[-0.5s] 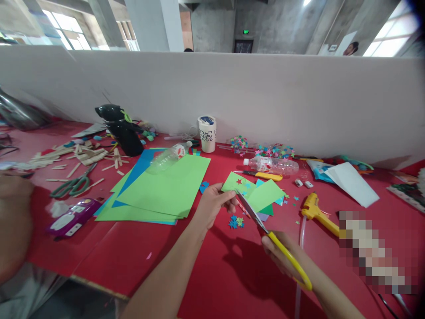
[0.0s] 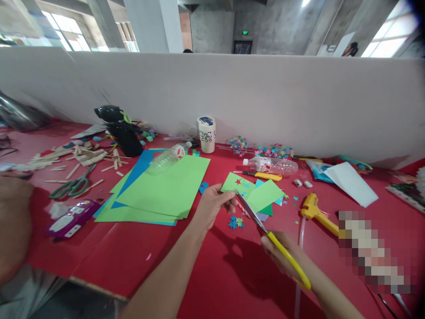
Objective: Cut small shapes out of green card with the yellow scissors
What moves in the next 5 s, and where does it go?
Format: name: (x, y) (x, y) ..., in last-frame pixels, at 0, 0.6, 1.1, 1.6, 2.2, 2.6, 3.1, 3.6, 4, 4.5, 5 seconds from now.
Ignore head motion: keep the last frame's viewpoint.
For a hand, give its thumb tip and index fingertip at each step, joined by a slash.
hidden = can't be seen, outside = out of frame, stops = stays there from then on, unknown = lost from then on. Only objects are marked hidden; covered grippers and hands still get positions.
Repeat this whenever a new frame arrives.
left hand: (235, 192)/(234, 195) (236, 196)/(235, 201) (236, 199)/(234, 202) (239, 196)/(237, 199) (241, 196)/(239, 203) (241, 196)/(239, 204) (239, 195)/(238, 198) (234, 190)/(233, 191) (234, 190)/(234, 193) (235, 191)/(233, 197) (236, 192)/(233, 198)

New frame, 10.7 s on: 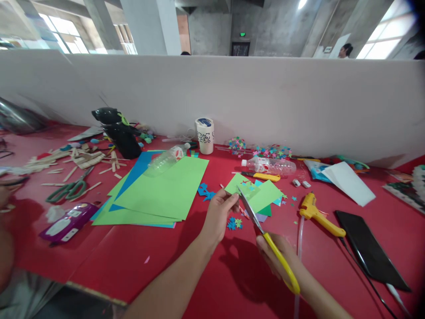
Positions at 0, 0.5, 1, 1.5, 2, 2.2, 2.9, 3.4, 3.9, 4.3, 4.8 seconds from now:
small green card with star cutouts: (240, 186) (240, 186) (239, 187) (240, 189) (244, 187) (242, 188) (242, 193) stops

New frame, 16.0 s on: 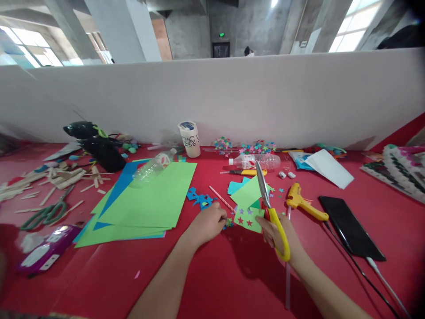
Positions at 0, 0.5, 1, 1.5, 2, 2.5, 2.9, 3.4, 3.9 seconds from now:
yellow-handled scissors: (272, 211) (269, 214) (270, 215) (258, 224) (257, 231) stops
small green card with star cutouts: (248, 219) (246, 222) (246, 224) (221, 198) (216, 196) stops
left hand: (225, 221)/(225, 226) (236, 207)/(238, 219) (250, 226)/(249, 220) (225, 199)/(221, 199) (221, 197)/(216, 196) (220, 197)/(217, 195) (221, 197)/(215, 194) (221, 198)/(216, 193) (221, 198)/(217, 197)
right hand: (257, 217)/(269, 230) (254, 220)/(264, 232) (254, 217)/(261, 227) (247, 233)/(253, 238) (246, 239)/(256, 247) (245, 240)/(259, 247) (246, 240)/(260, 247) (246, 235)/(252, 249) (243, 236)/(254, 249)

